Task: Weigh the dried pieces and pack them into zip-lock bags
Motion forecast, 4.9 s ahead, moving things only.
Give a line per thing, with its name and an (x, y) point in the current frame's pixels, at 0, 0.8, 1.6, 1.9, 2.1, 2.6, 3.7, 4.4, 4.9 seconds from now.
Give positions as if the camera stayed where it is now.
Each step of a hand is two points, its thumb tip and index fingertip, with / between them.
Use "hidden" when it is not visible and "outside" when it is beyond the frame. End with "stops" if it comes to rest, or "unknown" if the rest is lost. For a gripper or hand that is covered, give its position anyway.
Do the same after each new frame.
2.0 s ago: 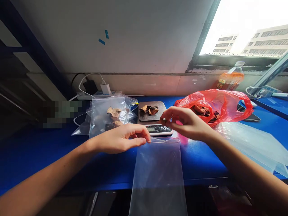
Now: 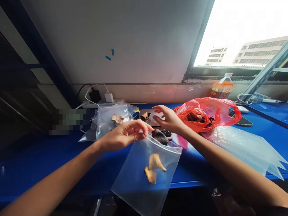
clear zip-lock bag: (148, 171) (138, 156) (142, 176) (140, 175) (140, 166) (134, 142) (111, 125) (105, 119) (105, 119)
narrow tan dried piece: (150, 175) (131, 173) (132, 199) (128, 194) (130, 186) (128, 162) hidden hidden hidden
broad tan dried piece: (157, 162) (140, 173) (144, 197) (139, 193) (140, 185) (138, 162) hidden hidden hidden
dark round dried piece: (160, 137) (142, 157) (147, 175) (144, 172) (145, 168) (140, 147) hidden hidden hidden
tan and dark curled dried piece: (145, 116) (148, 143) (157, 163) (154, 162) (153, 155) (143, 135) hidden hidden hidden
left hand: (147, 135)/(145, 137) (146, 121)/(141, 122) (151, 135)/(152, 127) (152, 133)/(149, 124) (151, 128)/(145, 124) (133, 114)/(126, 114) (123, 107)/(121, 100) (128, 121)/(128, 118) (130, 123)/(130, 119)
right hand: (155, 117)/(152, 111) (158, 125)/(156, 137) (151, 137)/(149, 128) (151, 136)/(148, 125) (151, 133)/(152, 121) (155, 125)/(158, 114) unknown

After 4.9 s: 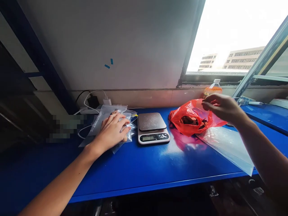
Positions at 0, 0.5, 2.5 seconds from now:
small curled brown dried piece: (206, 106) (159, 114) (154, 120)
left hand: (128, 126)/(128, 123) (137, 132)/(138, 128) (151, 162)/(151, 167)
right hand: (202, 103)/(203, 103) (160, 114)/(156, 116) (202, 116)/(203, 116)

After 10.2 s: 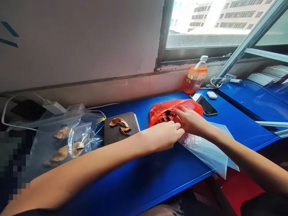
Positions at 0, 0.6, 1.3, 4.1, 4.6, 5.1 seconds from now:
red plastic bag of dried pieces: (173, 116) (170, 120) (170, 121) (165, 115) stops
left hand: (172, 138)/(176, 139) (163, 141)/(163, 136) (159, 137)/(170, 131) (153, 114)/(155, 115) (157, 117)/(155, 116) unknown
right hand: (176, 119)/(174, 118) (175, 127)/(172, 125) (177, 132)/(173, 128) (166, 117)/(162, 114) (164, 115)/(160, 116) (166, 114)/(167, 117)

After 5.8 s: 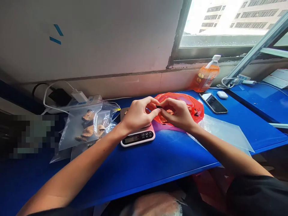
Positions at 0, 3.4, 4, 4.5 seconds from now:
left hand: (159, 110)/(160, 107) (183, 109)/(181, 109) (178, 96)/(179, 98) (179, 98)/(176, 99)
right hand: (161, 110)/(161, 112) (188, 103)/(188, 108) (183, 106)/(183, 108) (179, 105)/(180, 109)

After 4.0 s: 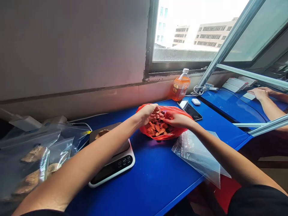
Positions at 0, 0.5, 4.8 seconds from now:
red plastic bag of dried pieces: (162, 122) (162, 122) (156, 118)
left hand: (157, 111)/(158, 113) (159, 112)/(157, 112) (157, 102)/(161, 112)
right hand: (164, 120)/(165, 120) (160, 119)/(162, 122) (157, 109)/(155, 109)

